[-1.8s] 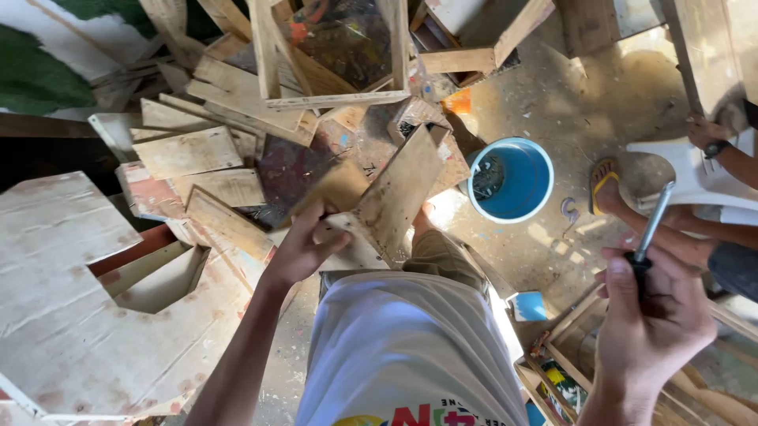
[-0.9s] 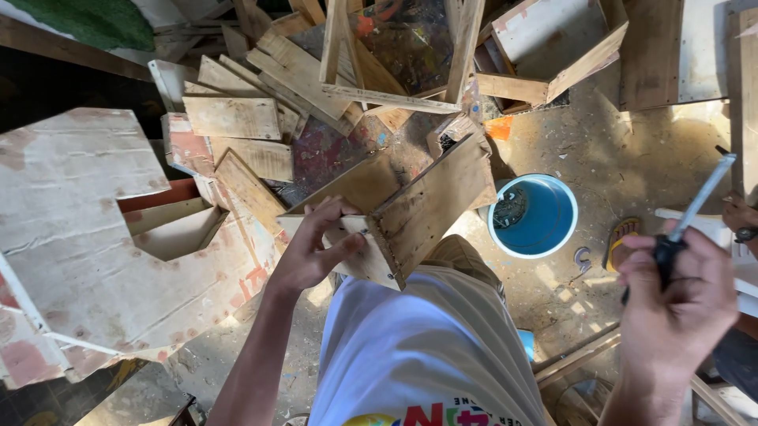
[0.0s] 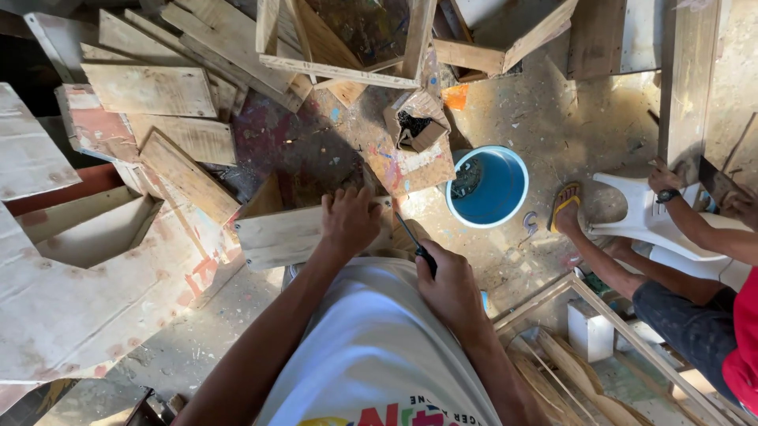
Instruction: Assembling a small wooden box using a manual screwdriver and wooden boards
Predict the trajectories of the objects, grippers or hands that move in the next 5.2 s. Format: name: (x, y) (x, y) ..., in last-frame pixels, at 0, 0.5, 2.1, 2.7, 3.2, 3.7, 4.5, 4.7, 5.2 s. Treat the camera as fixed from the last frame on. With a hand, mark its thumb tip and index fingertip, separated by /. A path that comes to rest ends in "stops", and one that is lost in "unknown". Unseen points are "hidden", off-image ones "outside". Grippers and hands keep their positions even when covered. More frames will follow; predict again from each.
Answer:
three-sided wooden box assembly: (302, 231) (297, 233) hidden (246, 240) (265, 210) (266, 199) (270, 183) (271, 189) (272, 197)
black-handled screwdriver: (418, 245) (411, 249) (384, 170) (381, 167) (366, 177) (368, 175) (387, 161) (354, 183) (374, 159)
right hand: (418, 258)/(416, 242) (412, 259)/(407, 245) (375, 177)/(375, 171) (378, 165)/(382, 155) (371, 189)/(364, 190) (372, 182)/(366, 180) (387, 170)/(384, 160) (355, 191)/(347, 181) (378, 167)/(371, 158)

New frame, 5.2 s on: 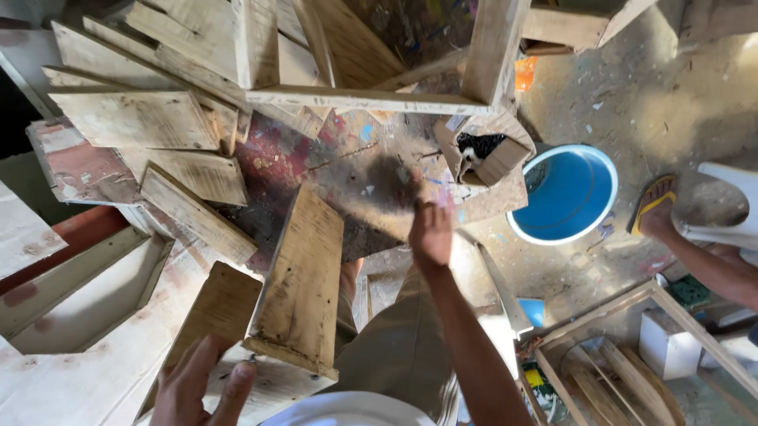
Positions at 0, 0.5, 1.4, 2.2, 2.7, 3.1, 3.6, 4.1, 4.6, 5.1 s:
three-sided wooden box assembly: (280, 308) (315, 309) (309, 333) (308, 329) (308, 327) (302, 330) (303, 334) (305, 330) (302, 329) (300, 325)
black-handled screwdriver: (420, 199) (449, 214) (491, 353) (457, 345) (445, 360) (431, 355) (425, 320) (430, 324) (431, 324) (434, 340)
left hand: (249, 363)/(244, 350) (309, 315)/(305, 328) (404, 284)/(391, 285) (404, 276)/(393, 252) (405, 274)/(393, 249) (401, 275)/(396, 255) (404, 280)/(398, 274) (405, 278)/(393, 277) (403, 275)/(393, 277) (401, 274)/(390, 280)
right hand: (426, 210)/(417, 198) (448, 224)/(450, 212) (493, 376)/(489, 355) (466, 366)/(458, 339) (451, 381)/(445, 348) (437, 388)/(436, 355) (429, 371)/(438, 345) (427, 340)/(434, 328) (422, 334)/(421, 336) (433, 318)/(433, 345)

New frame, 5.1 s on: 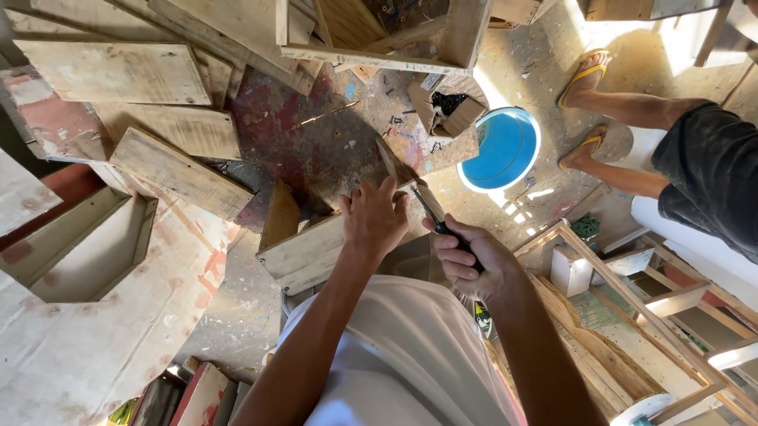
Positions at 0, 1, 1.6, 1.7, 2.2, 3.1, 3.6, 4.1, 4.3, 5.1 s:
black-handled screwdriver: (442, 227) (435, 228) (437, 232) (433, 215) (431, 218) (429, 220) (430, 213) (440, 223) stops
left hand: (404, 194)/(395, 201) (408, 204)/(395, 205) (408, 202)/(395, 196) (408, 205)/(396, 198) (408, 208)/(394, 197) (409, 206)/(395, 196) (409, 208)/(395, 203) (411, 204)/(395, 196) (411, 203)/(395, 191) (421, 201)/(405, 202)
right hand: (440, 212)/(441, 231) (430, 237)/(446, 250) (441, 219)/(435, 244) (438, 219)/(445, 251) (433, 231)/(451, 231) (429, 228)/(440, 244) (436, 235)/(448, 234) (444, 204)/(435, 231) (441, 209)/(434, 224) (442, 243)/(448, 227)

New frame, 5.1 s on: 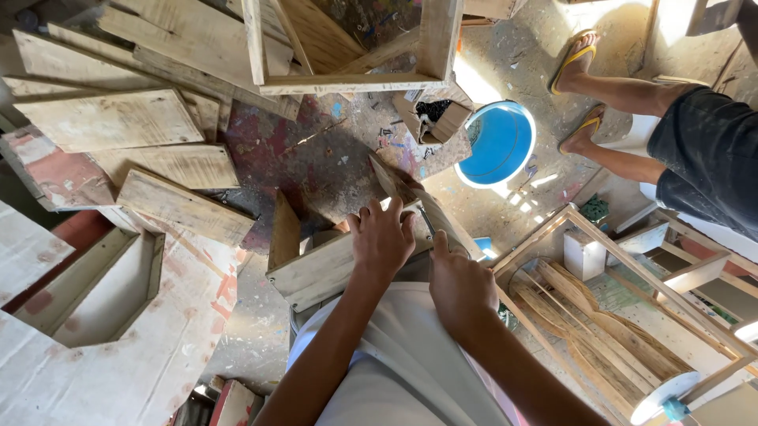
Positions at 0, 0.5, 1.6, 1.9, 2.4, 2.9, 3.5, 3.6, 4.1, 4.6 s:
right hand: (437, 256)/(442, 239) (439, 236)/(436, 235) (442, 258)/(452, 257) (426, 254)/(441, 261) (420, 243)/(428, 251) (430, 227)/(421, 244) (437, 260)/(445, 254) (433, 261)/(446, 258) (428, 243)/(439, 245) (440, 225)/(434, 252)

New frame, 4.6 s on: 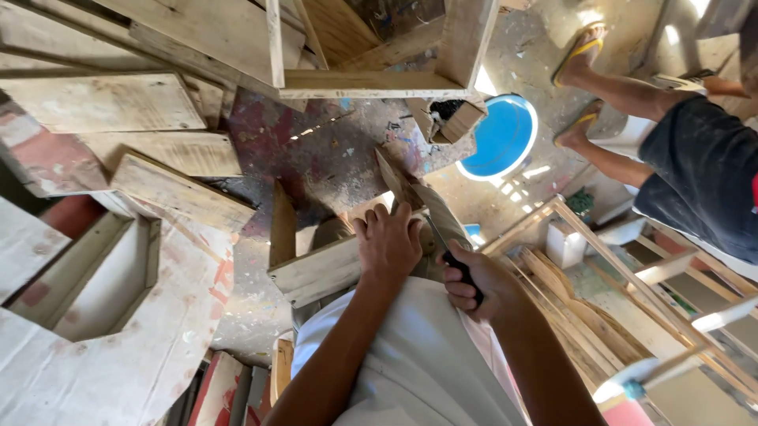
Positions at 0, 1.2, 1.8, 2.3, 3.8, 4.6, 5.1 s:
three-sided wooden box assembly: (340, 254) (343, 257) (344, 253) (346, 256) (346, 252) (468, 320) outside
black-handled screwdriver: (450, 257) (441, 250) (454, 256) (456, 265) (455, 256) (551, 302) (575, 290)
left hand: (423, 224)/(405, 224) (418, 226)/(405, 212) (424, 226)/(408, 221) (423, 227)/(410, 229) (425, 226)/(411, 221) (432, 352)/(413, 341) outside
right hand: (450, 237)/(443, 264) (445, 262)/(444, 264) (457, 244)/(462, 257) (457, 252)/(454, 263) (459, 238)/(441, 250) (558, 287)/(538, 282) (585, 275)/(564, 270)

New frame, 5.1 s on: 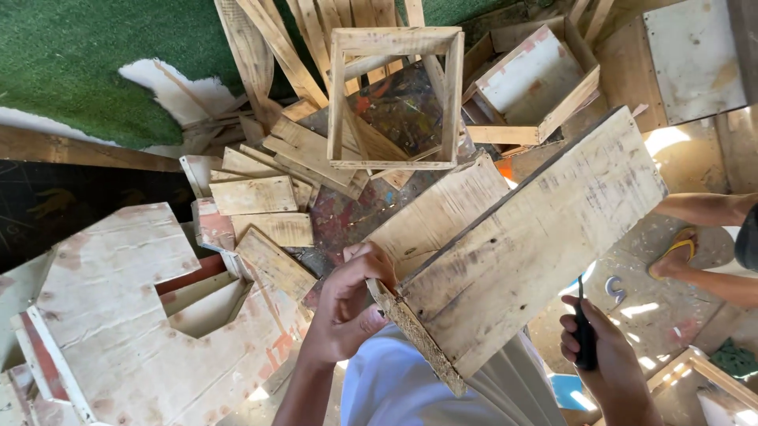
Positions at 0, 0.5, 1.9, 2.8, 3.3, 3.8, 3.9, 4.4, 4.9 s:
three-sided wooden box assembly: (491, 248) (507, 293) (366, 291) (367, 292) (409, 275) (381, 328) (378, 333) (389, 349) (394, 352)
black-handled screwdriver: (583, 322) (602, 320) (611, 343) (616, 344) (565, 295) (472, 222) (471, 223) (447, 216) (448, 228)
left hand: (387, 311)/(393, 296) (400, 352)/(407, 331) (414, 246)/(399, 235) (395, 243)/(380, 234) (404, 306)/(397, 312) (454, 373)/(446, 360) (459, 384)/(448, 369) (311, 257)/(293, 244) (403, 203)/(382, 159)
right hand: (585, 301)/(565, 300) (604, 295)/(590, 297) (613, 325)/(595, 317) (619, 328)/(600, 320) (545, 294)/(550, 295) (423, 214)/(462, 206) (424, 223)/(461, 204) (416, 237)/(434, 205) (414, 239)/(435, 214)

